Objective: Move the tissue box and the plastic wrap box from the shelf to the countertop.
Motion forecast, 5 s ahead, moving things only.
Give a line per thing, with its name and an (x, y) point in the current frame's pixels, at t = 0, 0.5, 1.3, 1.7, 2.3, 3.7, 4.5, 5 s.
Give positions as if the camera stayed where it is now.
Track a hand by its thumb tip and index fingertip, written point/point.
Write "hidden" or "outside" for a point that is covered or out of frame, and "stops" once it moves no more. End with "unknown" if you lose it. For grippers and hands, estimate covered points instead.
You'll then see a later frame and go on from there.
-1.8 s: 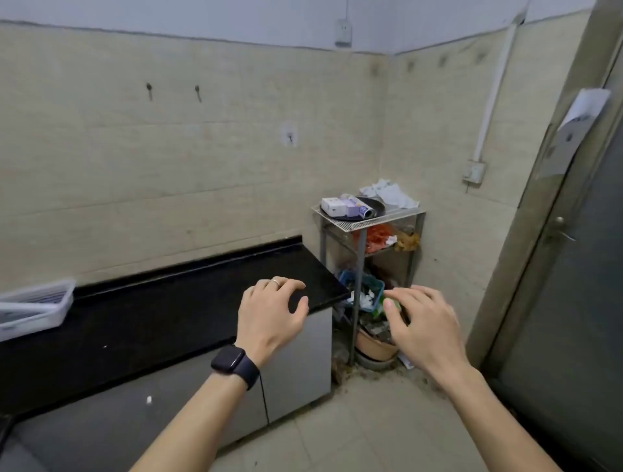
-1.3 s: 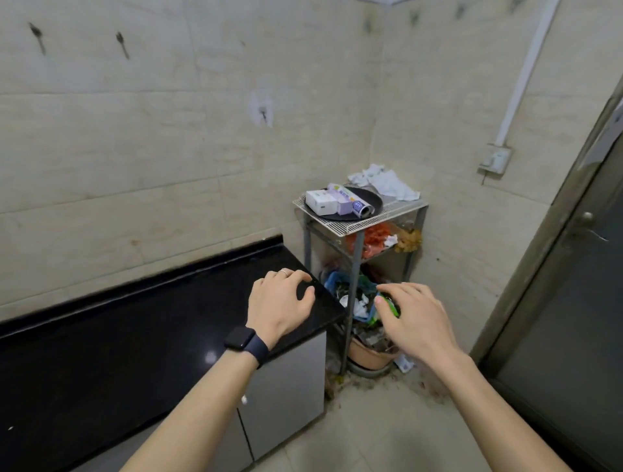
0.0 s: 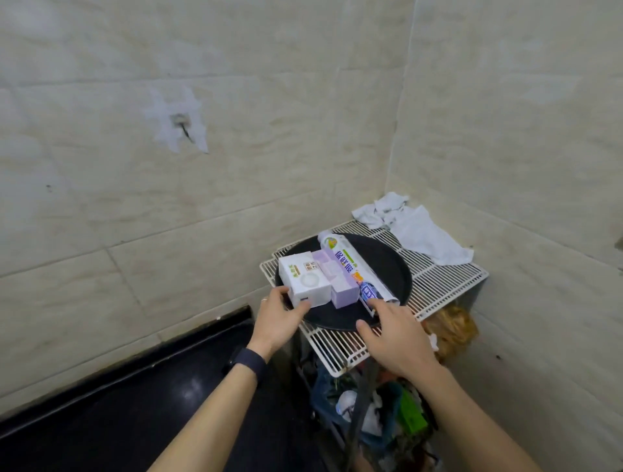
white tissue pack: (304, 278) (304, 274) (222, 306) (176, 462) (163, 471) (165, 459) stops
light purple carton: (336, 278) (329, 268) (279, 285) (241, 416) (234, 435) (241, 440) stops
printed plastic wrap box: (358, 272) (358, 272) (358, 272) (358, 272) (358, 272) (337, 266) (269, 401) (266, 413)
left hand: (306, 303)/(291, 292) (314, 276)/(299, 280) (223, 317)/(201, 302) outside/(156, 458) outside/(167, 461) (298, 307)/(290, 290) outside/(171, 462) outside/(163, 467)
right hand: (360, 320)/(369, 302) (329, 290)/(340, 265) (289, 310)/(292, 281) (247, 443)/(249, 407) outside/(235, 431) (346, 296)/(363, 287) (287, 460)/(301, 425) (270, 469)/(285, 417)

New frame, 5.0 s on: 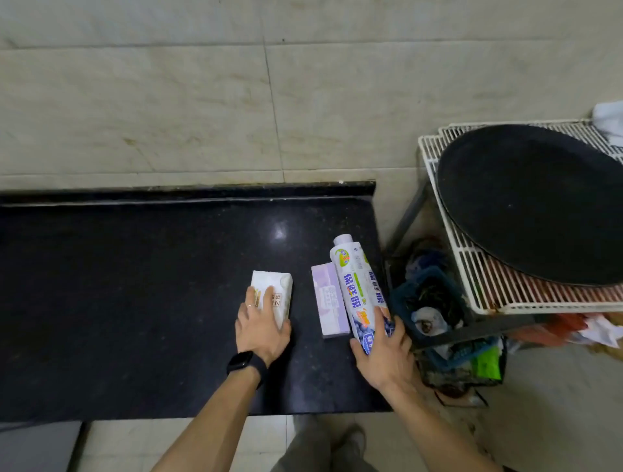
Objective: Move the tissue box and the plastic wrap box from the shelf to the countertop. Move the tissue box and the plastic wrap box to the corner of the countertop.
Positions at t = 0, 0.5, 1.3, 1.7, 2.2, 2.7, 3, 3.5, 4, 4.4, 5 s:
white tissue pack: (272, 295) (270, 294) (200, 325) outside outside outside outside outside outside outside outside
light purple carton: (330, 299) (329, 296) (283, 293) (104, 331) outside outside outside outside outside outside hidden
left hand: (288, 320)/(266, 289) (291, 315)/(264, 282) (229, 337)/(196, 299) (1, 420)/outside outside outside outside outside outside outside (34, 324)/(62, 301)
right hand: (352, 341)/(380, 309) (320, 313)/(345, 290) (283, 324)/(293, 285) (88, 384)/(94, 319) outside outside outside outside outside outside (62, 371)/(93, 348)

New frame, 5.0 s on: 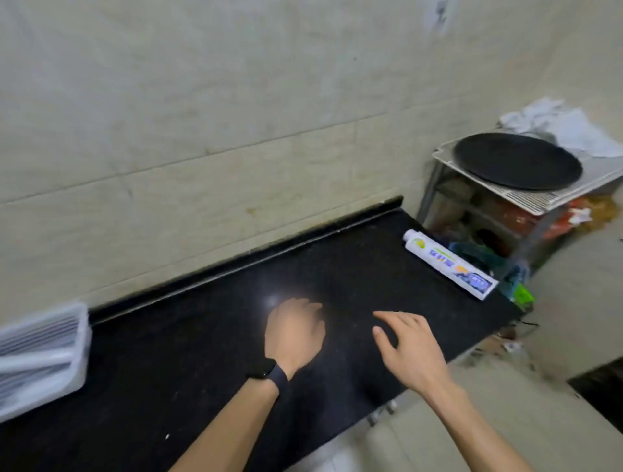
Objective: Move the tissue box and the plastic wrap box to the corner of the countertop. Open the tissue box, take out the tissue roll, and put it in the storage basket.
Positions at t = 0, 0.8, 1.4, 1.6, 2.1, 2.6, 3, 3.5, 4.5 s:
printed plastic wrap box: (451, 265) (451, 265) (447, 261) (444, 262) (405, 273) (220, 370) outside outside (4, 470)
left hand: (322, 320)/(321, 304) (421, 281)/(418, 271) (413, 303)/(407, 285) (414, 303)/(407, 285) (376, 311)/(366, 295) (171, 439)/(152, 419) outside outside outside
right hand: (377, 328)/(375, 315) (474, 285)/(485, 276) (472, 285)/(479, 271) (469, 290)/(477, 276) (438, 300)/(440, 288) (273, 394)/(270, 370) outside outside/(82, 470) outside/(67, 438)

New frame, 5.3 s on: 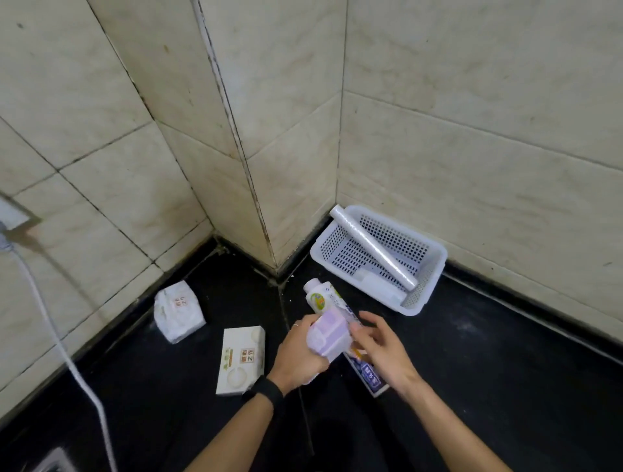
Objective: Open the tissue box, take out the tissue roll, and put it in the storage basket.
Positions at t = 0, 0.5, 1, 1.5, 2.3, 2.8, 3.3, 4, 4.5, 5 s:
light purple carton: (326, 339) (348, 333) (353, 330) (358, 330) (347, 328) (349, 331) (342, 328) (334, 324) (321, 320) (320, 315)
short white tissue roll: hidden hidden hidden hidden hidden hidden (369, 326) (383, 328) (375, 322) (376, 322)
left hand: (327, 363)/(326, 325) (366, 358)/(352, 311) (369, 358)/(358, 303) (368, 346)/(367, 312) (358, 348)/(356, 313) (363, 347)/(368, 323) (355, 343)/(367, 298) (348, 347)/(375, 311) (332, 345)/(357, 309) (328, 339)/(358, 307)
right hand: (350, 325)/(355, 314) (366, 329)/(370, 321) (372, 329)/(378, 314) (382, 335)/(384, 323) (394, 343)/(377, 318) (378, 347)/(380, 344) (375, 332)/(376, 333) (366, 331)/(378, 349) (392, 327)/(397, 329) (385, 327)/(389, 311)

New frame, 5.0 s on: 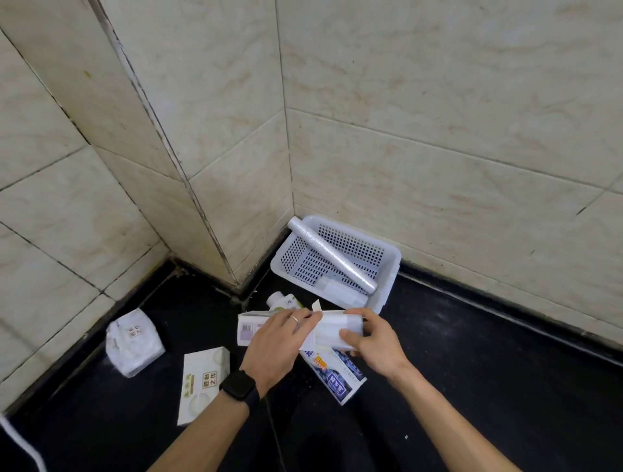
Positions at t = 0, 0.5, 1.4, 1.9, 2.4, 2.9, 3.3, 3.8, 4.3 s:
light purple carton: (280, 329) (261, 311) (263, 299) (268, 300) (300, 312) (349, 365) (425, 405) (460, 440) (455, 442)
short white tissue roll: (336, 329) (355, 296) (336, 290) (332, 288) (337, 291) stops
left hand: (288, 352)/(315, 316) (281, 326)/(284, 282) (280, 309)/(272, 269) (285, 312)/(278, 270) (307, 325)/(305, 284) (350, 374)/(365, 336) (410, 415)/(418, 373) (438, 447)/(447, 407) (435, 440)/(449, 411)
right hand: (342, 333)/(345, 316) (372, 304)/(376, 293) (350, 288)/(354, 282) (344, 288)/(345, 290) (343, 285)/(333, 297) (367, 364)/(374, 353) (465, 435)/(468, 423) (492, 466)/(509, 451) outside/(491, 433)

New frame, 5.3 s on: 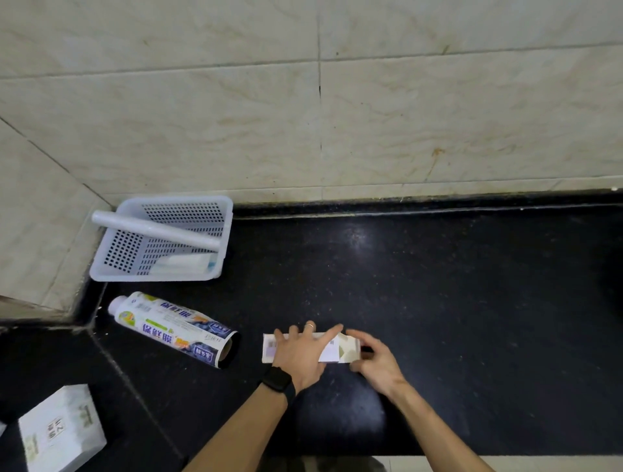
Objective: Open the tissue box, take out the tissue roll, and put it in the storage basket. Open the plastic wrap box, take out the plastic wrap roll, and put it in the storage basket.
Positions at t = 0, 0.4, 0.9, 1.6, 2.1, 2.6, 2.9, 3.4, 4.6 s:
light purple carton: (310, 347) (308, 347) (306, 346) (302, 348) (308, 345) (289, 349) (295, 346) (286, 344) (286, 344)
printed plastic wrap box: (175, 329) (175, 329) (175, 329) (175, 329) (175, 329) (175, 329) (175, 329) (163, 326) (183, 349)
left hand: (324, 357)/(338, 321) (322, 357)/(331, 318) (322, 356)/(322, 324) (322, 357)/(320, 324) (314, 359)/(312, 316) (274, 359)/(273, 324) (214, 363)/(205, 336) (172, 400)/(157, 370) (162, 354)/(170, 361)
right hand: (351, 369)/(345, 334) (342, 344)/(345, 321) (345, 341)/(342, 329) (342, 340)/(337, 337) (339, 343)/(337, 334) (313, 361)/(305, 327) (274, 358)/(273, 317) (185, 364)/(191, 321) (188, 393)/(187, 384)

